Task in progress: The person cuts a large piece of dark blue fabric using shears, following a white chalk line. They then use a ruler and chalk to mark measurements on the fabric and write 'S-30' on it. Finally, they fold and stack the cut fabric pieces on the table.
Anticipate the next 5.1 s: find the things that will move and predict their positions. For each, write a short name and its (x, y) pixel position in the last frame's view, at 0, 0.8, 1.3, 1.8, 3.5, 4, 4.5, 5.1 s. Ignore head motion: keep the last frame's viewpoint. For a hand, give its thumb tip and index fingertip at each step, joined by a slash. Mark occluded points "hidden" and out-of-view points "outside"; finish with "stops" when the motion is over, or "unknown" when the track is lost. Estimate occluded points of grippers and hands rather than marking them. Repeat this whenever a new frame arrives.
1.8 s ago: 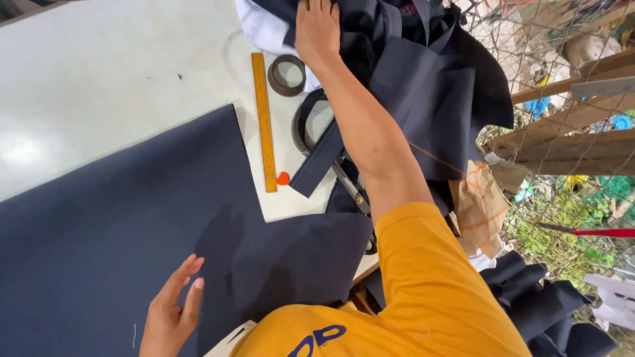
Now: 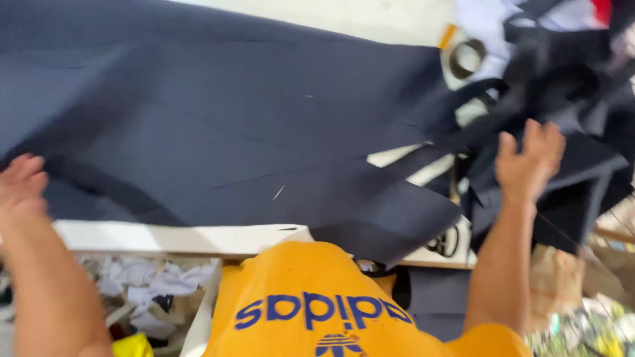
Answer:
long dark blue fabric panel with chalk marks: (228, 124) (168, 135) (105, 180) (113, 129) (297, 118) (372, 115) (444, 91) (522, 65)
dark blue fabric panel with orange chalk line: (566, 178) (566, 178) (566, 178) (566, 178) (566, 178) (566, 178) (566, 178) (520, 169)
left hand: outside/(27, 152) outside unknown
right hand: (505, 135)/(530, 125) (293, 179)/(304, 158) (338, 150)/(331, 150) (269, 55)/(279, 40) (308, 169)/(311, 156) (432, 227)/(434, 212) (532, 254)/(529, 246) (499, 213)/(522, 212)

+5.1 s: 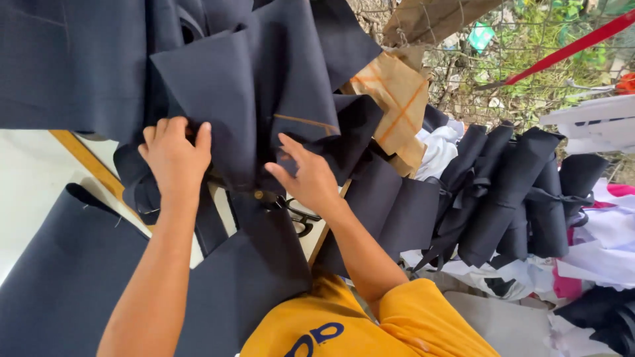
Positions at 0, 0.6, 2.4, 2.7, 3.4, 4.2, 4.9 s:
long dark blue fabric panel with chalk marks: (79, 64) (79, 64) (79, 64) (67, 67) (210, 115) (122, 240) (104, 283)
dark blue fabric panel with orange chalk line: (248, 94) (228, 168) hidden hidden (97, 332) (193, 307) (193, 307)
left hand: (208, 132)/(185, 128) (120, 246)/(128, 253) unknown
right hand: (273, 167)/(284, 135) (377, 163)/(378, 159) (220, 61)/(215, 36) (125, 79)/(113, 84) (264, 159)/(255, 145) (357, 220)/(356, 211) (308, 176)/(303, 164)

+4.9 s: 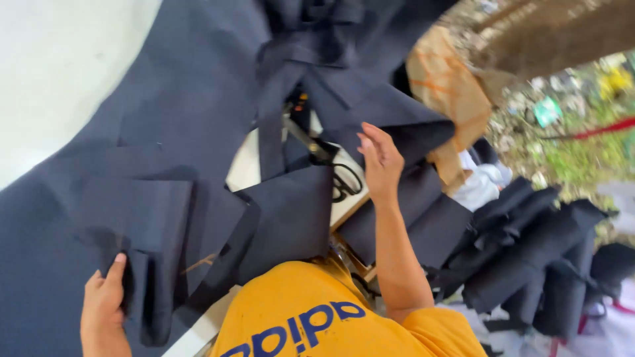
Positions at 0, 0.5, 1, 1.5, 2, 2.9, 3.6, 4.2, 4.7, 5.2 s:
long dark blue fabric panel with chalk marks: (149, 169) (101, 227) (58, 279) outside (156, 169) stops
dark blue fabric panel with orange chalk line: (203, 233) (203, 233) (203, 233) (224, 237) (248, 199) (112, 290) (136, 292) (96, 324) (111, 318) (129, 311)
right hand: (366, 140)/(365, 128) (311, 153)/(307, 144) (214, 224)/(220, 195) (251, 155)/(252, 159) (313, 139)/(325, 141) outside/(189, 324) (189, 256)/(188, 224) (233, 222)/(234, 212) (271, 213)/(266, 215) (222, 244)/(229, 229)

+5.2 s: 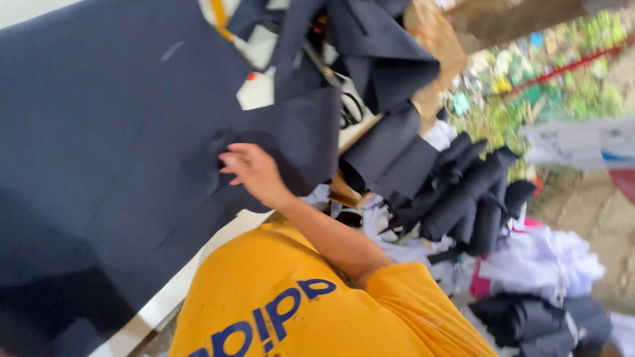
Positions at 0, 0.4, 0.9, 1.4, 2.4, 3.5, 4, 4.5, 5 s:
long dark blue fabric panel with chalk marks: (79, 79) (79, 79) (79, 79) (79, 79) (79, 79) (79, 79) (79, 79) (64, 190) (166, 150)
dark blue fabric panel with orange chalk line: (119, 228) (161, 153) (290, 112) (371, 92) (509, 16) outside outside stops
long dark blue fabric strips: (295, 40) (295, 40) (295, 40) (295, 40) outside (278, 20) stops
right hand: (230, 157)/(232, 146) (215, 161)/(223, 163) (320, 178)/(304, 139) (368, 112)/(365, 98) (485, 100)/(463, 104) outside (328, 77)/(340, 49) (298, 118)/(276, 84) (282, 99)/(293, 88)

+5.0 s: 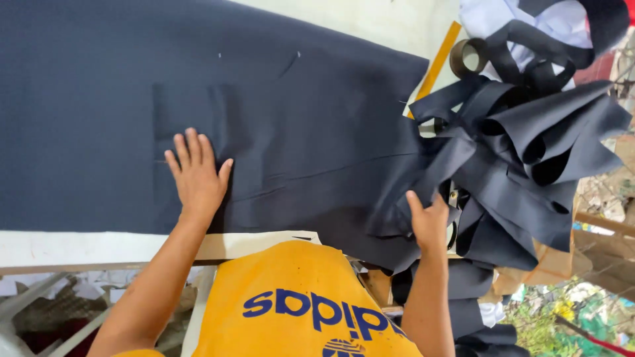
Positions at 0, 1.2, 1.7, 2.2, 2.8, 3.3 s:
large dark blue fabric sheet: (129, 99) (129, 99) (265, 147) (402, 196) stops
long dark blue fabric panel with chalk marks: (298, 149) (493, 180) stops
folded dark fabric piece: (466, 278) (466, 278) (466, 278) (466, 278) (476, 274) (388, 191)
left hand: (231, 161)/(203, 137) (218, 129)/(212, 104) unknown
right hand: (411, 191)/(422, 189) (519, 229)/(540, 227) (435, 306)/(445, 306) (439, 281)/(430, 284) (416, 277)/(424, 265) (450, 303)/(457, 300)

